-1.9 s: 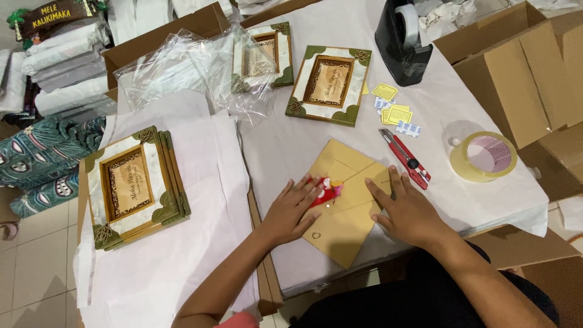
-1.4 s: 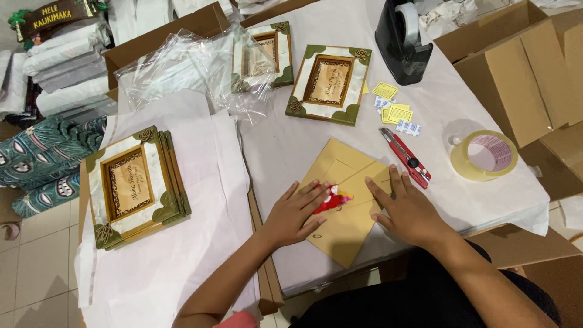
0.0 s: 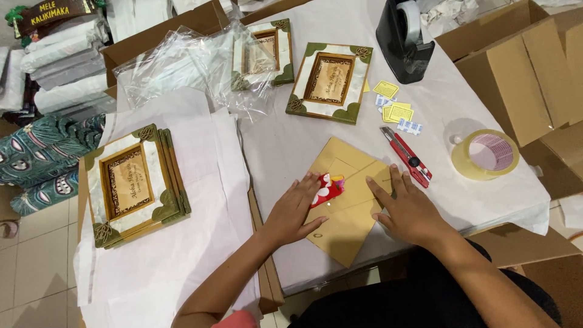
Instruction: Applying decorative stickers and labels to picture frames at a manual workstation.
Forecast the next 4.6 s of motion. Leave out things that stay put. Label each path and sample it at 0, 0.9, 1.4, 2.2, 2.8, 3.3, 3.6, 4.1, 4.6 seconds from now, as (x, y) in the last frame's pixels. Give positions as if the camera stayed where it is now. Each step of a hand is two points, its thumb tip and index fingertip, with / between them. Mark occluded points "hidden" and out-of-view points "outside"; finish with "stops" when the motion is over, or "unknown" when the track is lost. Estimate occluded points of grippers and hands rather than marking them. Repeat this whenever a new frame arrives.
red floral cloth: (327, 189) (321, 178) (332, 191) (336, 155) (344, 163) (337, 157) (336, 170) (350, 167) (340, 160)
left hand: (327, 218)/(323, 182) (324, 215)/(320, 179) (323, 215)/(335, 198) (340, 178)/(338, 154) (345, 186)/(352, 167) (340, 178)/(340, 158) (346, 185)/(344, 174) (349, 190)/(355, 168) (340, 178)/(340, 160)

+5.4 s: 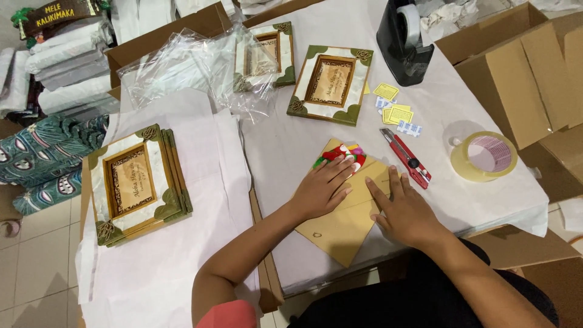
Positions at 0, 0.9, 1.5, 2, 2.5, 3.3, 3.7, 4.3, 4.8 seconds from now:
red floral cloth: (344, 158) (334, 165) (346, 163) (337, 154) (335, 172) (348, 174) (354, 169) (332, 158) (335, 170)
left hand: (349, 190)/(356, 168) (342, 183)/(338, 170) (349, 193)/(355, 175) (349, 188)/(348, 159) (344, 185)/(337, 169) (347, 192)/(352, 187) (353, 195)/(363, 179) (351, 188)/(339, 166) (343, 186)/(338, 181)

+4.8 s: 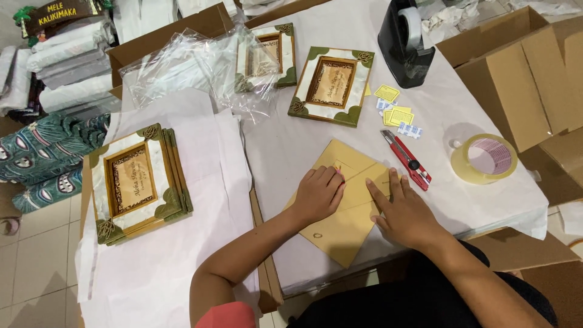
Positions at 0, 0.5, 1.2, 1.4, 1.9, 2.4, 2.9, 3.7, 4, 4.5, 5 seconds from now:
red floral cloth: (336, 171) (345, 181) (354, 172) (353, 169) (343, 169) (346, 176) (352, 179) (342, 165) (341, 176) (346, 175) (353, 173)
left hand: (343, 187)/(339, 182) (348, 194)/(345, 190) (354, 204)/(363, 183) (354, 202)/(363, 179) (348, 192)/(347, 175) (344, 191)/(346, 186) (351, 198)/(360, 191) (349, 192)/(349, 169) (346, 189)/(343, 175) (345, 191)/(349, 186) (351, 201)/(360, 185)

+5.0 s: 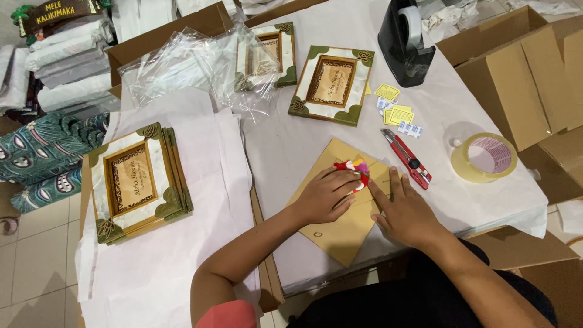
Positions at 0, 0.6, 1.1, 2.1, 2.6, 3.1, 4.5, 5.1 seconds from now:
red floral cloth: (353, 172) (346, 165) (343, 178) (355, 175) (355, 174) (355, 175) (350, 169) (334, 160)
left hand: (352, 200)/(361, 184) (353, 197)/(356, 170) (346, 190)/(346, 179) (354, 204)/(364, 191) (354, 205)/(365, 191) (354, 205)/(365, 190) (356, 201)/(362, 173) (351, 191)/(344, 161)

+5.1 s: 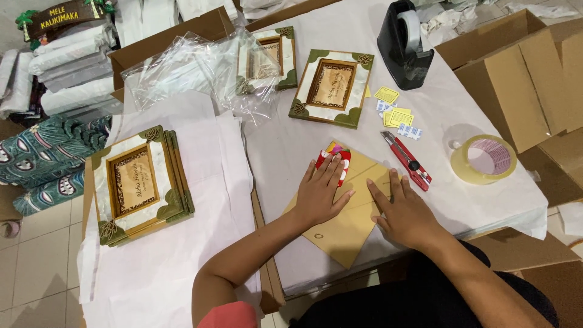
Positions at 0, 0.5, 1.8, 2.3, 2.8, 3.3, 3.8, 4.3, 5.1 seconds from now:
red floral cloth: (334, 161) (339, 162) (329, 152) (325, 146) (349, 168) (349, 171) (354, 164) (385, 155) (389, 169)
left hand: (352, 193)/(344, 163) (350, 193)/(349, 166) (336, 175)/(342, 155) (323, 166)/(332, 149) (349, 191)/(363, 175) (344, 184)/(347, 156) (354, 194)/(358, 165) (342, 256)/(361, 198) (339, 263)/(346, 217)
right hand: (375, 214)/(370, 183) (376, 214)/(370, 183) (374, 215)/(369, 184) (375, 218)/(369, 185) (374, 218)/(369, 179) (345, 210)/(344, 186) (346, 208)/(347, 187) (383, 182)/(379, 169) (386, 187)/(386, 164)

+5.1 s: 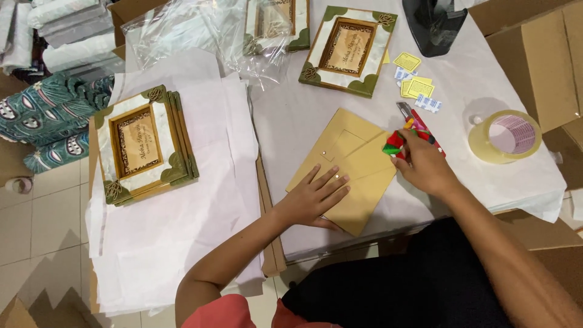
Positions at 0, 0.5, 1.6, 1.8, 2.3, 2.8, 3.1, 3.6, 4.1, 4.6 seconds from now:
red floral cloth: (402, 142) (418, 136) (366, 130) (356, 139) (333, 158) (352, 145) (329, 162) (354, 148) (340, 148) (323, 167)
green and white picture frame with tan backing: (345, 172) (343, 166) (338, 160) (340, 160) (345, 163) stops
left hand: (341, 234)/(352, 189) (326, 221)/(318, 178) (291, 140)/(292, 136) (287, 142)/(301, 148) (305, 149)/(303, 144) (307, 150)/(307, 146) stops
right hand: (396, 161)/(399, 137) (416, 132)/(414, 131) (377, 166)/(368, 144) (357, 176)/(351, 156) (339, 196)/(332, 176) (343, 183)/(345, 156) (333, 205)/(325, 177) (345, 186)/(338, 163) (336, 194)/(331, 165) (328, 209)/(317, 184)

